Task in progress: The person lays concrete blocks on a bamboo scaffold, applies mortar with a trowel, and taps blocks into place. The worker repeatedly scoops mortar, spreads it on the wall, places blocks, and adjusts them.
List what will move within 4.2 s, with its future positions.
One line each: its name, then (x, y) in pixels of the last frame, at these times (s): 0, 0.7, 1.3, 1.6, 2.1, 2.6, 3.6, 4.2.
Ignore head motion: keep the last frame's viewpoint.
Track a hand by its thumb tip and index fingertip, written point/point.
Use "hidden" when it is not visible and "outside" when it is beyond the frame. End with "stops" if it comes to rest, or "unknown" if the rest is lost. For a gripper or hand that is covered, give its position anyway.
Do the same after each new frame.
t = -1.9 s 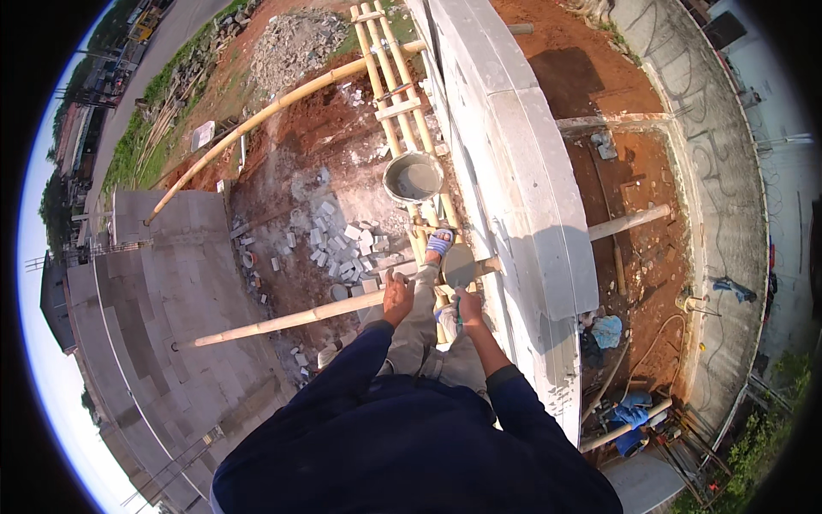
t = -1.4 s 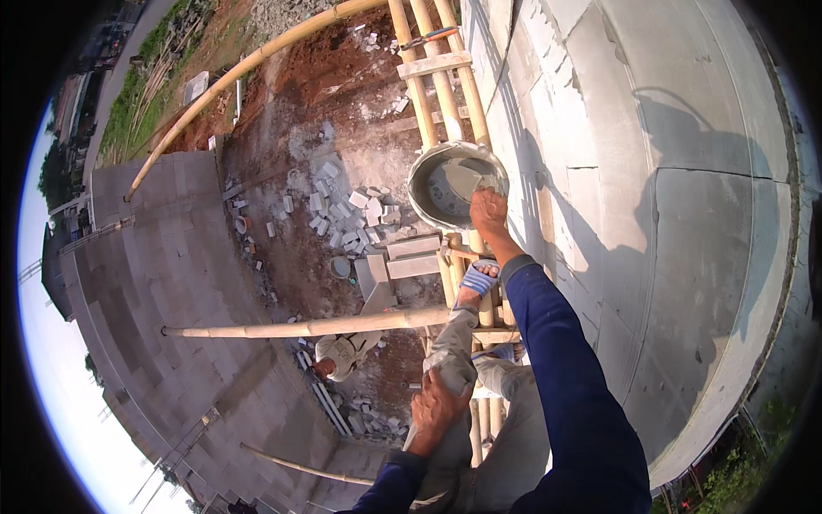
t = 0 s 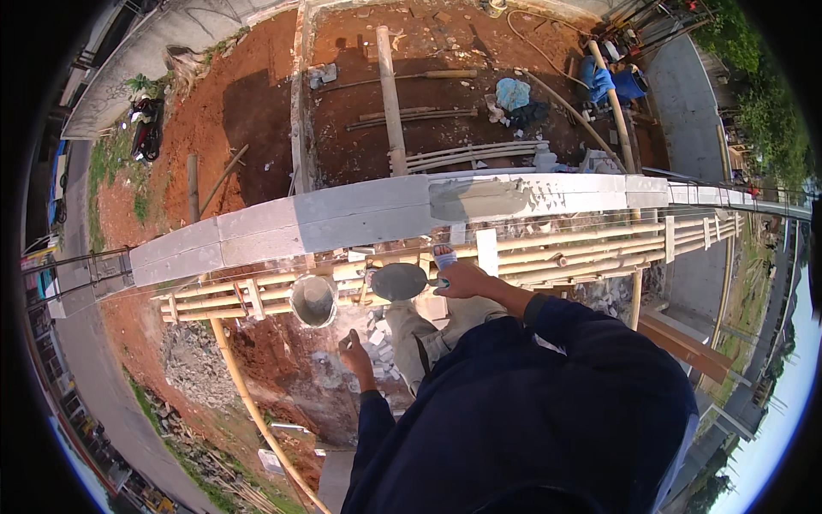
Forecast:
steel trowel with green handle: (405, 281) (538, 202) (558, 201) (512, 205) (559, 201) (512, 209) (558, 200) (525, 255)
left hand: (354, 333)/(352, 337) (378, 229)/(323, 215) (371, 232)/(314, 217) (370, 232)/(314, 216) (366, 233)/(310, 218) (367, 232)/(313, 215) (377, 229)/(320, 211) (378, 231)/(320, 216)
right hand: (437, 294)/(440, 281) (527, 230)/(529, 236) (548, 227)/(552, 227) (516, 227)/(516, 233) (556, 223)/(555, 228) (508, 225)/(504, 231) (548, 222)/(555, 221) (521, 275)/(521, 277)

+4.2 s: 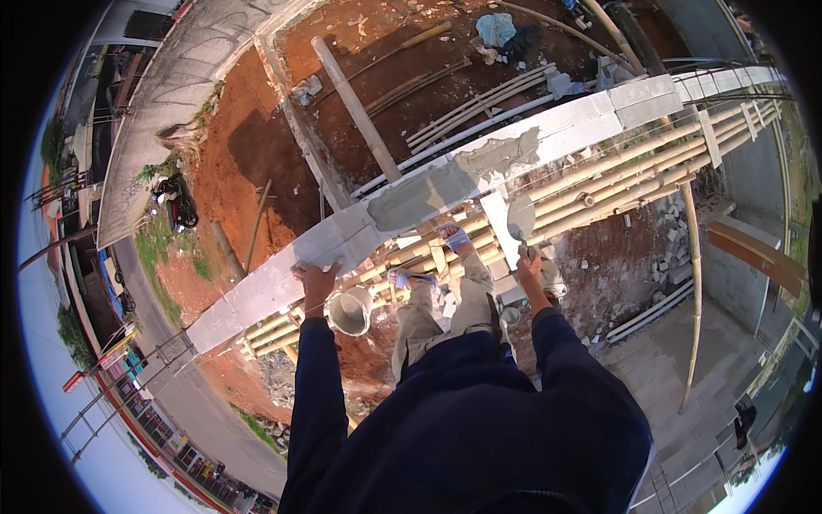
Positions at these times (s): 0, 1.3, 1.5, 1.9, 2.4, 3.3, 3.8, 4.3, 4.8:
steel trowel with green handle: (520, 221) (361, 300) (351, 295) (368, 311) (357, 328) (385, 231) (347, 252) (371, 238) (368, 268)
left hand: (344, 260)/(297, 262) (435, 305)/(436, 323) (423, 310)/(426, 328) (415, 316)/(416, 333) (398, 335)/(400, 340) (332, 263)/(284, 266) stops
right hand: (519, 246)/(523, 246) (380, 304)/(378, 294) (367, 300)/(369, 299) (377, 308)/(379, 300) (377, 332)/(378, 313) (388, 279)/(398, 266) (349, 300)/(358, 283) (365, 281)/(375, 268) (351, 310)/(365, 297)

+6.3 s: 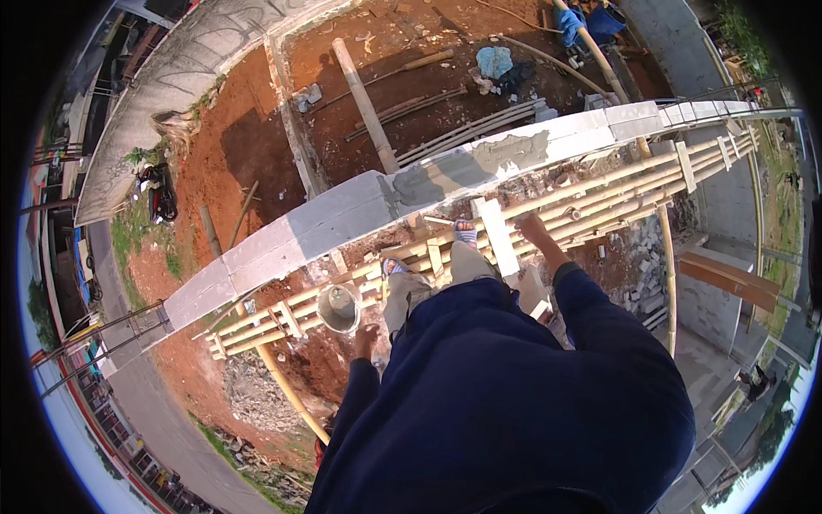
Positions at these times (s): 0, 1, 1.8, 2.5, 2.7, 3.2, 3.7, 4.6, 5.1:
long gray concrete block: hidden (582, 273) (590, 262) (594, 253) (599, 240) (598, 224) (593, 232) (590, 227) (593, 221)
left hand: (380, 321)/(383, 319) (449, 236)/(449, 228) (449, 232)/(444, 230) (559, 254)/(561, 235) (579, 238)/(564, 230) (580, 220)/(565, 206) (582, 222)/(572, 207) (589, 236)/(595, 222) (585, 194)/(581, 205)
right hand: (522, 222)/(520, 223) (521, 304)/(521, 315) (566, 264)/(571, 283) (575, 281)/(591, 283) (570, 266)/(587, 261) (564, 238)/(582, 232) (583, 267)/(566, 253) (559, 249)/(564, 253) (570, 246)/(582, 244)

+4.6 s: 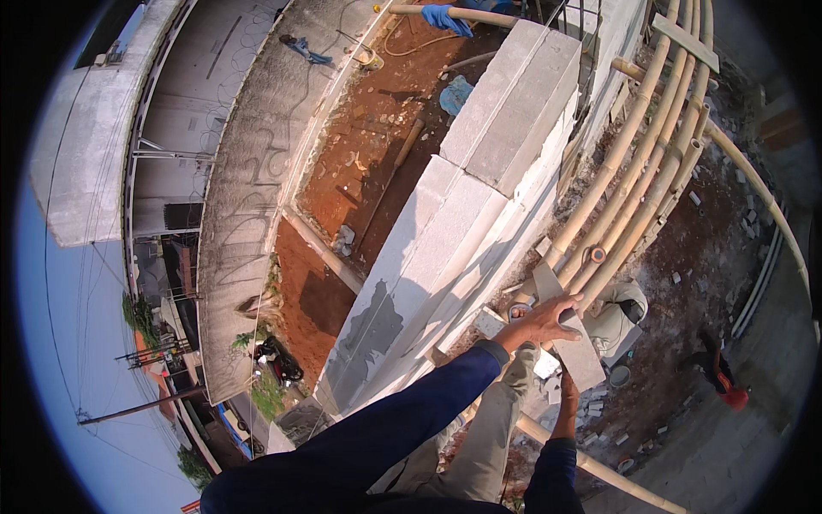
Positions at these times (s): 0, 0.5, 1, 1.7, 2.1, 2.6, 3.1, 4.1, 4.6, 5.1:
long gray concrete block: (569, 329) (544, 345) (510, 510) (217, 490) (129, 439) (257, 394) (298, 392) (322, 416) (317, 422) (319, 422)
left hand: (574, 342)/(583, 306) (529, 291)/(533, 312) (450, 428)/(489, 435) (262, 466)/(305, 461) (324, 477)/(341, 463) outside/(513, 510) (463, 494)/(474, 494) (315, 410)/(331, 406) (310, 417)/(329, 416) (312, 417)/(325, 411)
right hand: (559, 359)/(580, 348) (553, 369)/(581, 345) outside outside (132, 493)/(90, 425) (261, 383)/(234, 358) (312, 377)/(280, 353) (346, 386)/(317, 369) stops

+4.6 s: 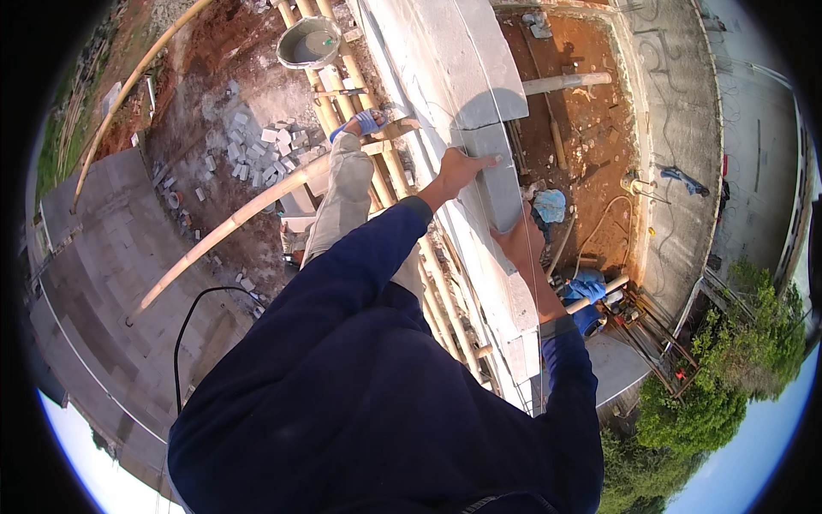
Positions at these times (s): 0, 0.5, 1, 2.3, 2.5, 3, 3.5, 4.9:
long gray concrete block: (493, 188) (489, 182) (499, 207) (493, 211) (494, 210) (492, 212) (493, 214) (498, 224)
left hand: (499, 161)/(482, 170) (498, 162)/(487, 161) (489, 151)/(477, 150) (454, 123)/(497, 120) (451, 123)/(494, 120) (444, 115)/(493, 112) stops
right hand: (493, 233)/(523, 207) (495, 233)/(524, 204) (459, 302)/(470, 292) (497, 294)/(529, 284) (496, 295)/(528, 285) (497, 289)/(530, 280) (479, 304)/(502, 322) (510, 298)/(515, 300)

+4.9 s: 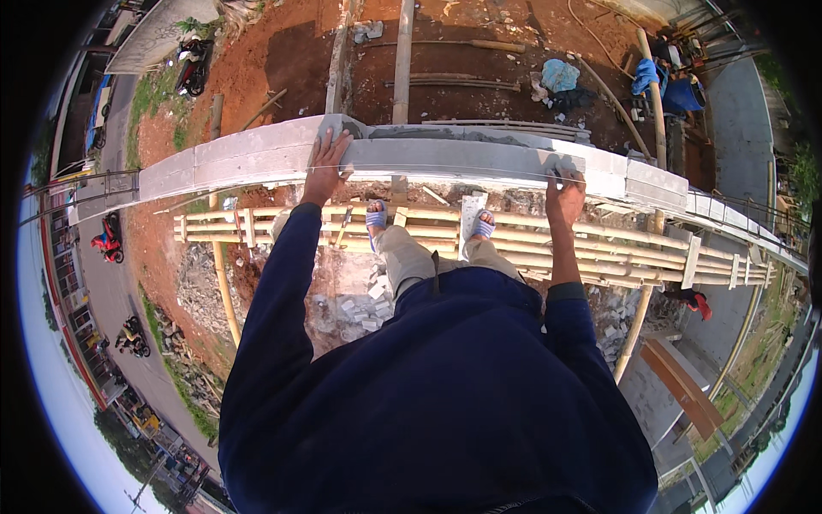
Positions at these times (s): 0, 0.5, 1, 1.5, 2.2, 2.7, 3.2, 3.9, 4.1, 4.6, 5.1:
long gray concrete block: (456, 159) (431, 152) (435, 155) (435, 153) (442, 155) (391, 153) (372, 94) (348, 68) (377, 124) (429, 154) (461, 159)
hammer with wooden handle: (342, 229) (342, 229) (342, 229) (342, 229) (342, 229) (342, 229) (342, 229) (345, 242) (322, 237) (374, 188) (360, 202)
left hand: (348, 171)/(349, 136) (353, 173)/(354, 138) (352, 171)/(352, 134) (353, 169)/(355, 136) (359, 171)/(359, 137) (366, 159)/(371, 134) (358, 235)/(354, 235) (359, 233)/(354, 229) (339, 230)/(336, 225) (383, 167)/(388, 192) (367, 169)/(369, 181)
right hand: (551, 176)/(559, 171) (510, 184)/(518, 174) (399, 192)/(409, 156) (436, 194)/(444, 164) (455, 209)/(447, 178) (415, 166)/(406, 131) (446, 148)/(464, 121) (421, 153)/(432, 116) (426, 169)/(421, 126) (418, 182)/(405, 136) (366, 179)/(362, 164)

